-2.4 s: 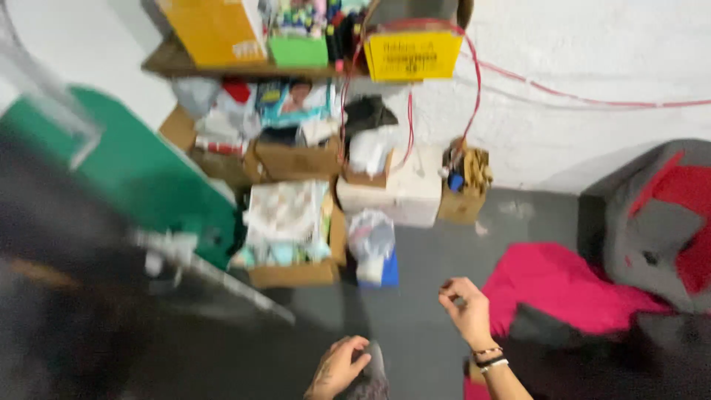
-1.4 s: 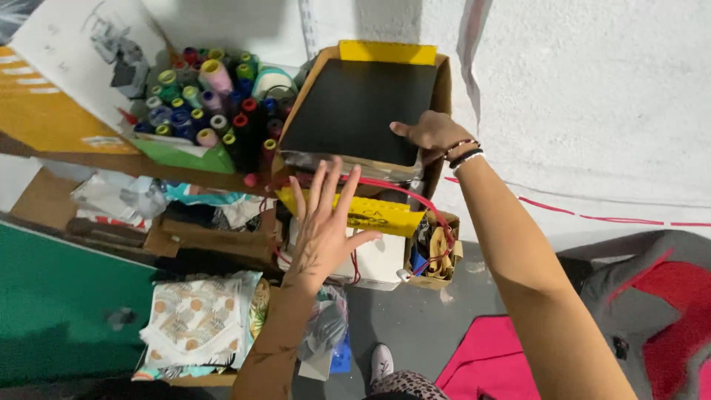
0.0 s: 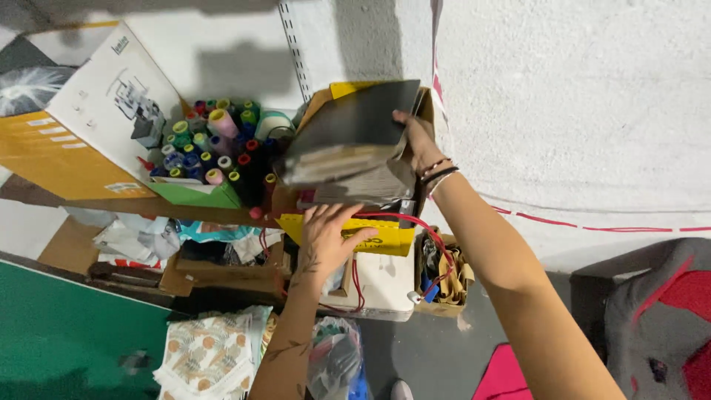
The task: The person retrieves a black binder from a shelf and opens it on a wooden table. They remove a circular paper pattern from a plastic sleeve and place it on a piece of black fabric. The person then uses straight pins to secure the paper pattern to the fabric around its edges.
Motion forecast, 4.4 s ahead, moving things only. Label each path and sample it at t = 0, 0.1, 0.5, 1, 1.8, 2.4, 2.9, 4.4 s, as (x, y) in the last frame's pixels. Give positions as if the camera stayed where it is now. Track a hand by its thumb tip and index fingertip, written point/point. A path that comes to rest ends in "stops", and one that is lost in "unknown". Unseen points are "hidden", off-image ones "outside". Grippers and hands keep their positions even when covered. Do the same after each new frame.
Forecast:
black ring binder: (350, 133) (344, 121) (343, 336) outside hidden hidden hidden hidden
left hand: (375, 232)/(359, 207) (359, 223)/(349, 204) (251, 364)/(283, 322) outside unknown
right hand: (382, 106)/(396, 121) (383, 91)/(405, 115) (430, 305)/(430, 267) outside unknown

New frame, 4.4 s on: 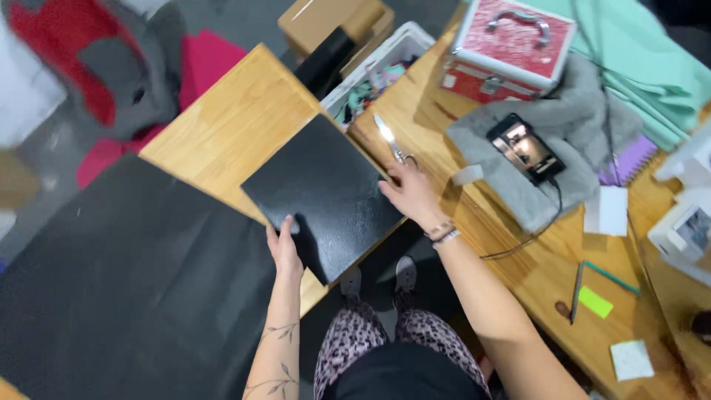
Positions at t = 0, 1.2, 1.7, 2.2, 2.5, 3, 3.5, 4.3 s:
gray pencil: (577, 292) (577, 292) (577, 292) (577, 292) (577, 292) (577, 292) (578, 288) (558, 269)
left hand: (293, 214)/(269, 222) (405, 229)/(367, 187) (408, 214)/(375, 185) stops
right hand: (381, 186)/(384, 168) (506, 280)/(531, 245) (527, 311)/(554, 289) (513, 298)/(549, 288) (507, 298)/(550, 289) (510, 294)/(547, 288) (591, 323)/(592, 312) (552, 295)/(551, 293)

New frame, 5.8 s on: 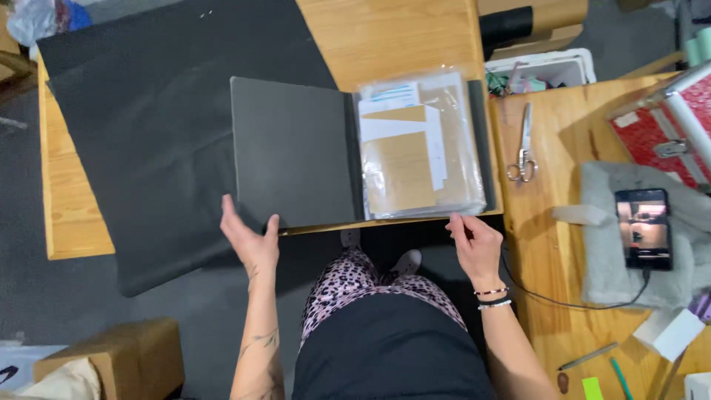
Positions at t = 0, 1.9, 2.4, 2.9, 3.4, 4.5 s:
black ring binder: (361, 150) (357, 148) (357, 148) (357, 148) (359, 151) (346, 148)
right hand: (454, 214)/(448, 229) (454, 221)/(511, 203) (458, 221)/(503, 206) (454, 218)/(497, 203) (456, 220)/(499, 205) (440, 181)/(444, 182)

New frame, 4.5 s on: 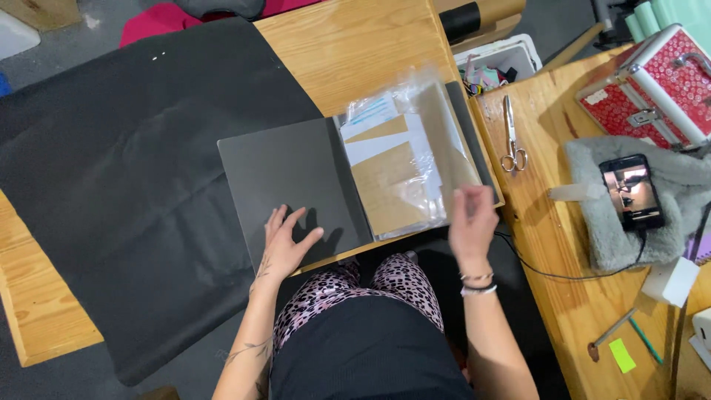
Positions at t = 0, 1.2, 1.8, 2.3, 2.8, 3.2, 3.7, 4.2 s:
left hand: (322, 230)/(303, 209) (298, 226)/(289, 219) (305, 214)/(297, 202) (291, 201)/(287, 190) (292, 202)/(289, 195) (285, 205)/(257, 188) (334, 199)/(327, 185) (266, 169)/(277, 170)
right hand: (456, 191)/(459, 191) (453, 203)/(483, 184) (477, 195)/(486, 192) (439, 205)/(449, 190) (459, 198)/(480, 185) (454, 196)/(478, 189) (434, 204)/(447, 203) (360, 257)/(356, 232)

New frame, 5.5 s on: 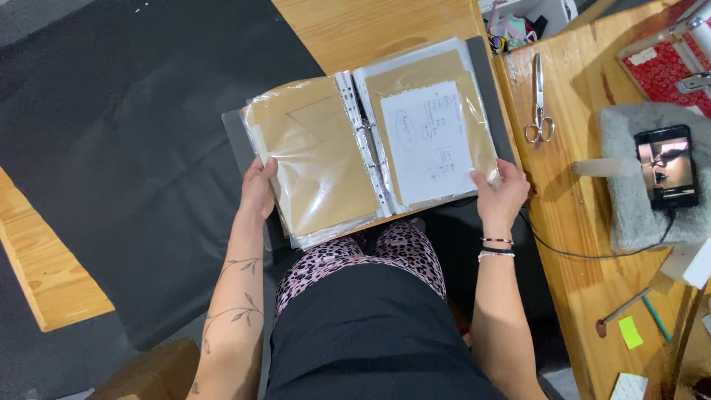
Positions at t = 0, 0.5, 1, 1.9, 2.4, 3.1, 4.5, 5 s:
black ring binder: (370, 144) (369, 144) (375, 140) (351, 147) (364, 142) (365, 137) (363, 128) (361, 128)
brown paper pattern piece: (312, 159) (312, 159) (312, 159) (312, 159) (312, 159) (300, 147) outside (306, 114)
left hand: (274, 156)/(275, 149) (275, 158)/(276, 154) (275, 161)/(277, 155) (289, 137)/(337, 115) (277, 179)/(265, 164) (276, 181)/(269, 170) (285, 172)/(267, 168) (295, 134)/(290, 137)
right hand: (470, 175)/(498, 160) (394, 207)/(395, 207) (339, 234)/(331, 231) (372, 183)/(395, 133) (465, 152)/(484, 135) (290, 73)/(281, 64) outside (382, 141)/(377, 137)

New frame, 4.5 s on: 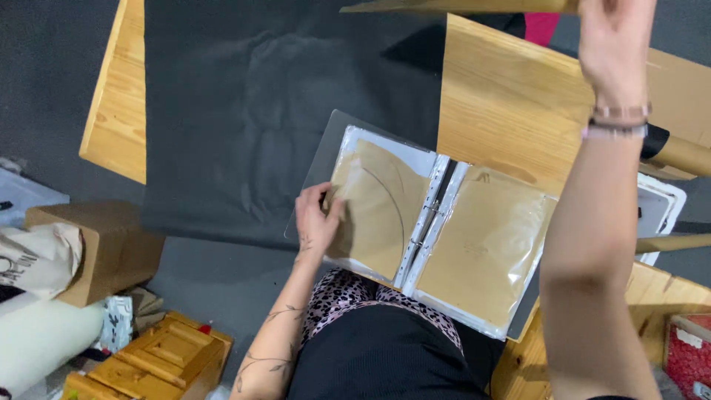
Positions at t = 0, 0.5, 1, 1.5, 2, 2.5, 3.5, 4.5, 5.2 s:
black ring binder: (428, 224) (427, 239) (427, 239) (429, 231) (435, 235) (436, 236) (513, 298) outside outside
brown paper pattern piece: (467, 6) (394, 177) (344, 142) (195, 121) (195, 121) (195, 121) (195, 121) hidden hidden
left hand: (343, 199)/(332, 184) (373, 177)/(368, 172) (330, 168)/(331, 158) (330, 201)/(319, 190) (424, 248)/(422, 220) (409, 231)/(412, 209) (422, 251)/(432, 231) outside outside
right hand: outside/(571, 6) (433, 250)/(432, 243) (439, 229)/(435, 225) (460, 228)/(458, 223) (537, 247)/(534, 242) (512, 267)/(539, 259) (535, 289)/(532, 297) outside outside

